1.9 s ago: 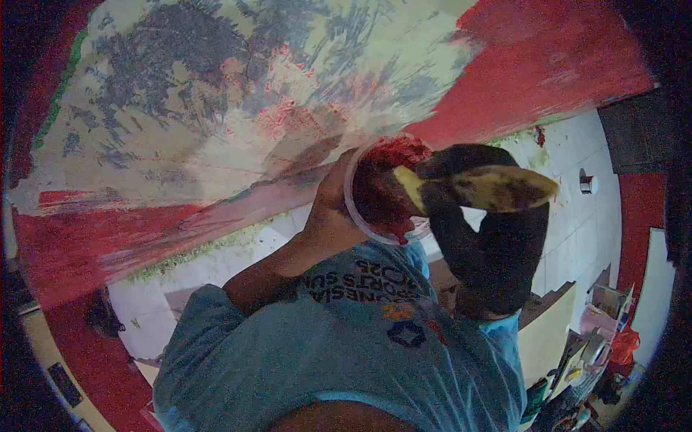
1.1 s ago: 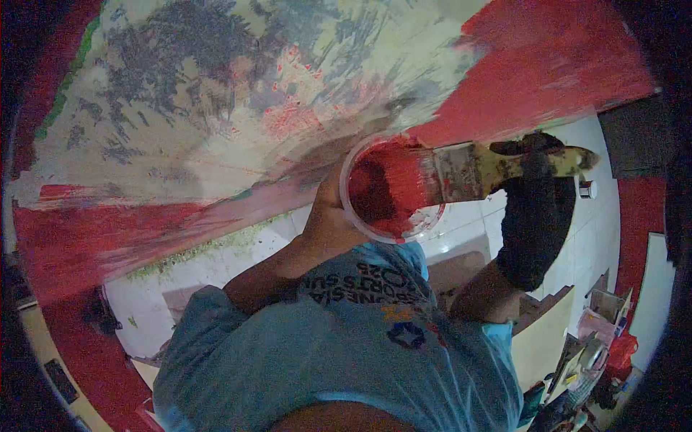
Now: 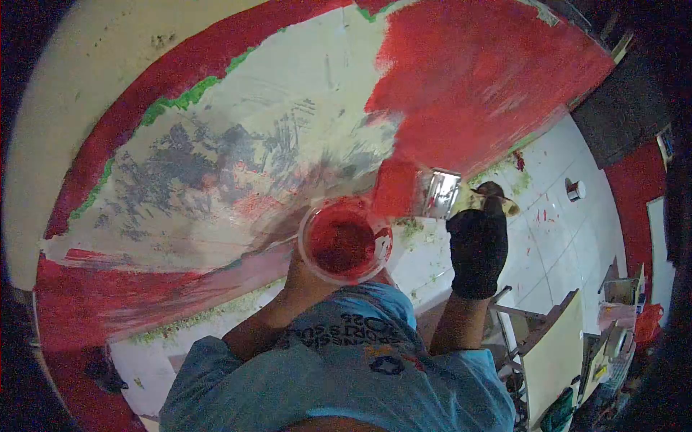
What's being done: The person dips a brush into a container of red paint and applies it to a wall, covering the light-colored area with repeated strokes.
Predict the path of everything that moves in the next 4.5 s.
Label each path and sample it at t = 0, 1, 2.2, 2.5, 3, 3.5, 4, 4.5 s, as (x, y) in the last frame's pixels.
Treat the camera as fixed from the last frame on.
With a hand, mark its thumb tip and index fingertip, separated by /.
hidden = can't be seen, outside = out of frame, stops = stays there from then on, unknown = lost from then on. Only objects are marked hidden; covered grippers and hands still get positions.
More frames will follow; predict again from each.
clear plastic cup of red paint: (345, 241) (267, 286) (264, 332) (284, 341) (301, 336) (278, 326) (263, 332) (277, 328)
paintbrush with yellowish handle: (446, 195) (424, 181) (467, 164) (360, 219) (387, 199) (367, 224) (436, 199) (395, 207)
left hand: (362, 274)/(339, 217) (294, 312)/(274, 273) (315, 349)/(270, 307) (335, 356)/(285, 313) (339, 351)/(299, 309) (322, 348)/(286, 305) (306, 346)/(270, 307) (309, 353)/(280, 300)
right hand: (466, 208)/(464, 197) (435, 212)/(448, 211) (470, 193)/(479, 188) (375, 247)/(373, 227) (385, 234)/(393, 220) (368, 253)/(374, 239) (433, 223)/(433, 213) (398, 227)/(397, 219)

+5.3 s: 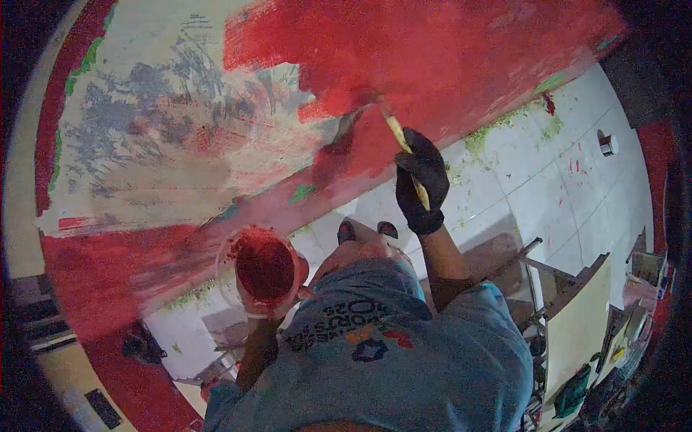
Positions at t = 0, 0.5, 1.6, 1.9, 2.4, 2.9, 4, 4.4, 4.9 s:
clear plastic cup of red paint: (261, 270) (254, 272) (257, 268) (257, 267) (264, 262) (266, 265) (299, 253) (273, 263) (229, 273)
paintbrush with yellowish handle: (398, 135) (394, 135) (397, 140) (388, 160) (419, 126) (422, 134) (367, 173) (326, 179) (309, 188)
left hand: (277, 294)/(264, 240) (301, 295)/(259, 244) (305, 292)/(264, 242) (284, 282)/(251, 244) (314, 288)/(271, 233) (320, 293)/(275, 235) (302, 289)/(291, 225) (300, 303)/(257, 242) (258, 313)/(217, 251)
right hand: (400, 160)/(397, 156) (392, 166)/(389, 161) (391, 171)/(393, 162) (391, 187)/(392, 176) (422, 147)/(423, 140) (422, 153)/(425, 147) (374, 193)/(372, 179) (348, 213)/(349, 195) (360, 192)/(350, 186)

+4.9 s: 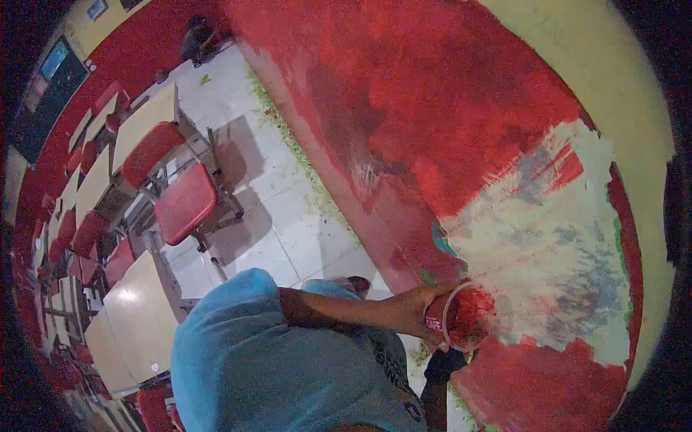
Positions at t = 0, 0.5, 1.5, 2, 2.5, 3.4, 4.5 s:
clear plastic cup of red paint: (464, 316) (462, 306) (472, 308) (467, 307) (456, 299) (475, 304) (464, 291)
paintbrush with yellowish handle: (485, 336) (480, 325) (549, 360) (528, 332) (562, 352) (542, 364) (503, 292)
left hand: (441, 354)/(469, 289) (454, 343)/(478, 288) (456, 344)/(487, 291) (447, 346)/(484, 294) (444, 333)/(468, 288) (464, 331)/(489, 287) (456, 315)/(476, 263)
right hand: (451, 342)/(451, 331) (473, 341)/(473, 336) (529, 368)/(547, 360) (504, 351)/(534, 342) (524, 364)/(545, 360) (524, 380)/(533, 377) (508, 287)/(518, 284)

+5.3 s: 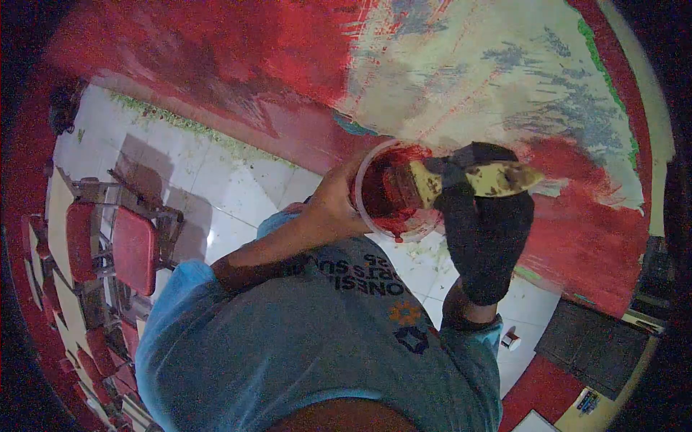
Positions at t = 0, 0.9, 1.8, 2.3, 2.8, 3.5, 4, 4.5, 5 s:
clear plastic cup of red paint: (396, 190) (405, 186) (431, 206) (432, 211) (443, 225) (502, 217) (475, 208) (443, 227) (389, 241)
paintbrush with yellowish handle: (438, 183) (489, 190) (522, 253) (520, 256) (497, 250) (555, 236) (588, 236) (593, 258) (598, 246)
left hand: (401, 225)/(397, 148) (423, 229)/(417, 150) (428, 242)/(449, 178) (429, 253)/(444, 178) (445, 270)/(462, 193) (488, 271)/(508, 193) (466, 260)/(482, 180) (434, 287)/(455, 200) (396, 235)/(407, 220)
right hand: (449, 174)/(456, 158) (526, 189)/(507, 180) (545, 258)/(532, 244) (540, 266)/(529, 247) (524, 259)/(512, 247) (557, 265)/(554, 251) (582, 275)/(585, 258) (580, 287)/(583, 273) (589, 283)/(592, 269)

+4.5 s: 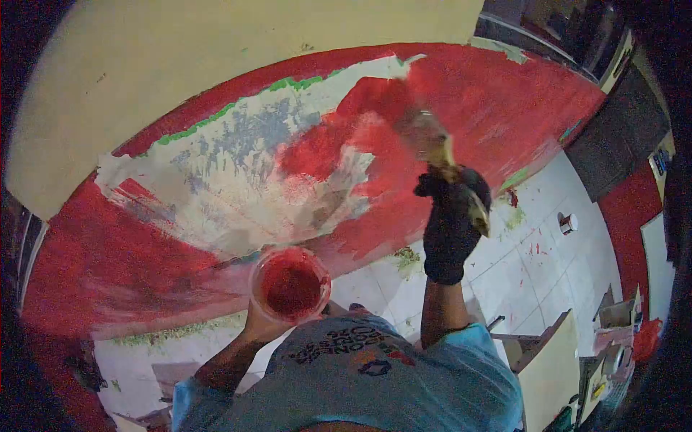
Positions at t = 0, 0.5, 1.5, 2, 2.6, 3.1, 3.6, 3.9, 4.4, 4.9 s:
clear plastic cup of red paint: (290, 285) (301, 313) (309, 319) (306, 316) (307, 315) (300, 314) (307, 313) (309, 314) (313, 314) (321, 312)
paintbrush with yellowish handle: (437, 151) (418, 142) (452, 134) (467, 142) (443, 153) (422, 163) (405, 162) (379, 169) (382, 202) (328, 259)
left hand: (322, 323)/(289, 259) (296, 308)/(306, 289) (300, 308)/(317, 297) (293, 296)/(318, 291) (289, 288)/(317, 285) (281, 292)/(309, 287) (293, 292)/(318, 285) (287, 294)/(313, 289) (318, 325)/(302, 291) (314, 319)/(313, 289)
right hand: (454, 185)/(450, 169) (455, 173)/(450, 157) (467, 163)/(461, 154) (470, 177)/(465, 171) (426, 191)/(424, 180) (410, 207)/(409, 198) (394, 208)/(389, 200) (391, 211)/(385, 199) (391, 228)/(387, 224) (343, 276)/(339, 266)

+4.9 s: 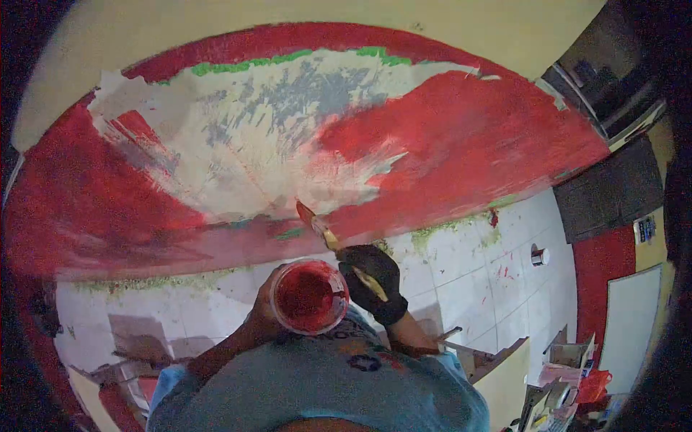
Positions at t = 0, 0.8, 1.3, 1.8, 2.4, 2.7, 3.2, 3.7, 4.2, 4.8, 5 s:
clear plastic cup of red paint: (309, 296) (302, 281) (291, 278) (284, 273) (277, 277) (276, 280) (276, 282) (272, 280) (277, 276) (284, 260) (286, 255)
paintbrush with yellowish handle: (335, 244) (362, 231) (366, 232) (302, 266) (262, 262) (262, 264) (261, 267) (307, 247) (317, 245) (334, 232) (340, 228)
left hand: (303, 303)/(303, 270) (290, 290)/(291, 261) (297, 303)/(280, 251) (294, 297)/(271, 250) (289, 297)/(267, 247) (289, 300)/(265, 249) (294, 306)/(267, 252) (282, 300)/(261, 252) (244, 258)/(268, 245) (287, 265)/(290, 231) (266, 249)/(289, 224)
right hand: (349, 266)/(345, 254) (382, 235)/(374, 229) (373, 250)/(378, 227) (305, 255)/(324, 232) (260, 264)/(269, 244) (259, 270)/(268, 249) (259, 270)/(266, 252) (320, 216)/(326, 210) (326, 237)/(331, 229) (350, 231)/(345, 222) (355, 231)/(352, 222)

